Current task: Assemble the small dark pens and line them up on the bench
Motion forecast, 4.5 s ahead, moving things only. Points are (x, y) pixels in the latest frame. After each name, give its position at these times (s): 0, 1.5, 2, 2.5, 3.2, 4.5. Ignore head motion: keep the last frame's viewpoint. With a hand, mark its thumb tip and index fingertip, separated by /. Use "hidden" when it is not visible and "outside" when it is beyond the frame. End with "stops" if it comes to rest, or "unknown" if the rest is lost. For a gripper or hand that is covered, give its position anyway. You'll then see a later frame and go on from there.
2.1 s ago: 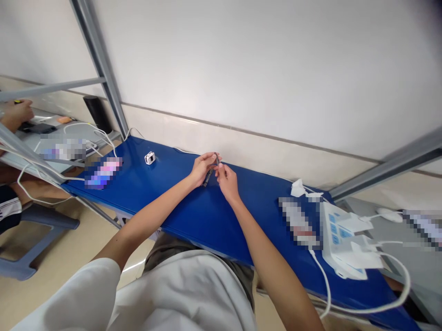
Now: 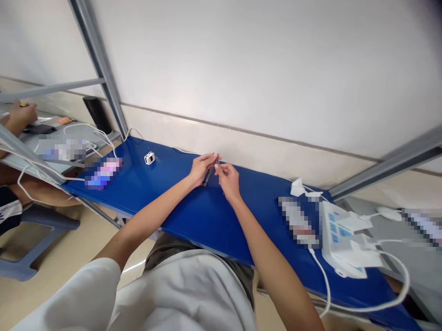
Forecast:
small dark pen: (218, 164) (248, 172) (251, 175) (251, 175) (233, 170) (229, 180)
left hand: (218, 154)/(218, 156) (205, 147)/(208, 154) (205, 147)/(207, 154) (214, 154)/(213, 159) (207, 169)/(207, 165) (204, 169)/(202, 167)
right hand: (216, 164)/(217, 169) (262, 159)/(254, 173) (267, 163)/(258, 175) (270, 165)/(260, 175) (225, 163)/(226, 165) (221, 177)/(228, 174)

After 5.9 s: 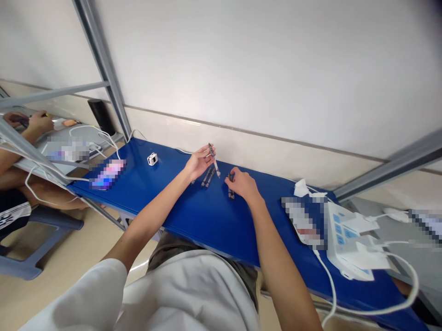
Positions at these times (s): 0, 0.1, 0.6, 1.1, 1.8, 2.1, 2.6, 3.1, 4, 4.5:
small dark pen: (214, 160) (214, 160) (219, 168) (221, 167) (219, 167) (221, 166) (221, 165) stops
left hand: (211, 149)/(212, 145) (211, 150)/(213, 145) (220, 158)/(218, 155) (220, 155)/(222, 153) (221, 155)/(219, 157) (222, 157)/(220, 159) (224, 158)/(220, 161) (225, 160)/(222, 162) (222, 156)/(217, 163) (218, 153)/(213, 156)
right hand: (227, 178)/(231, 175) (227, 178)/(231, 174) (219, 170)/(218, 171) (219, 169)/(219, 175) (219, 170)/(218, 174) (220, 168)/(220, 172) (220, 168)/(221, 174) (223, 167)/(221, 169) (221, 168)/(220, 169) (223, 166)/(220, 165)

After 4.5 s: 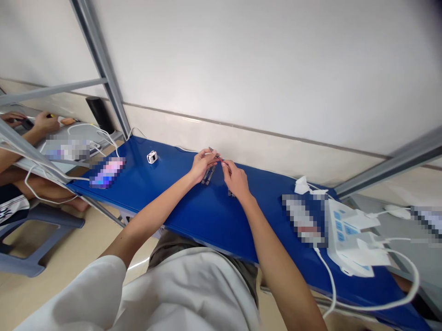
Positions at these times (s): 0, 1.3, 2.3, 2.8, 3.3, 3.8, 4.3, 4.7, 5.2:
left hand: (218, 151)/(214, 154) (210, 143)/(208, 146) (209, 143)/(207, 146) (212, 145)/(211, 148) (221, 152)/(220, 154) (222, 154)/(223, 156) stops

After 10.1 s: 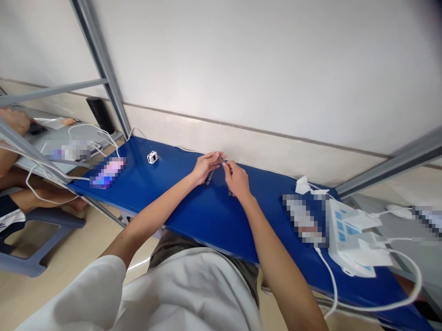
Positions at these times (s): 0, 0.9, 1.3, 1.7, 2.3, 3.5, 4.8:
small dark pen: (224, 161) (224, 162) (223, 162) (223, 161) (226, 160) (238, 160) (218, 161)
left hand: (220, 152)/(223, 153) (220, 153)/(224, 153) (220, 153)/(223, 154) (220, 153)/(223, 155) (219, 151)/(221, 152) (223, 155)/(219, 171) (216, 148)/(212, 155)
right hand: (224, 164)/(222, 166) (225, 164)/(221, 166) (224, 164)/(221, 166) (224, 164)/(221, 167) (230, 158)/(229, 161) (245, 152)/(243, 156) (219, 164)/(217, 168)

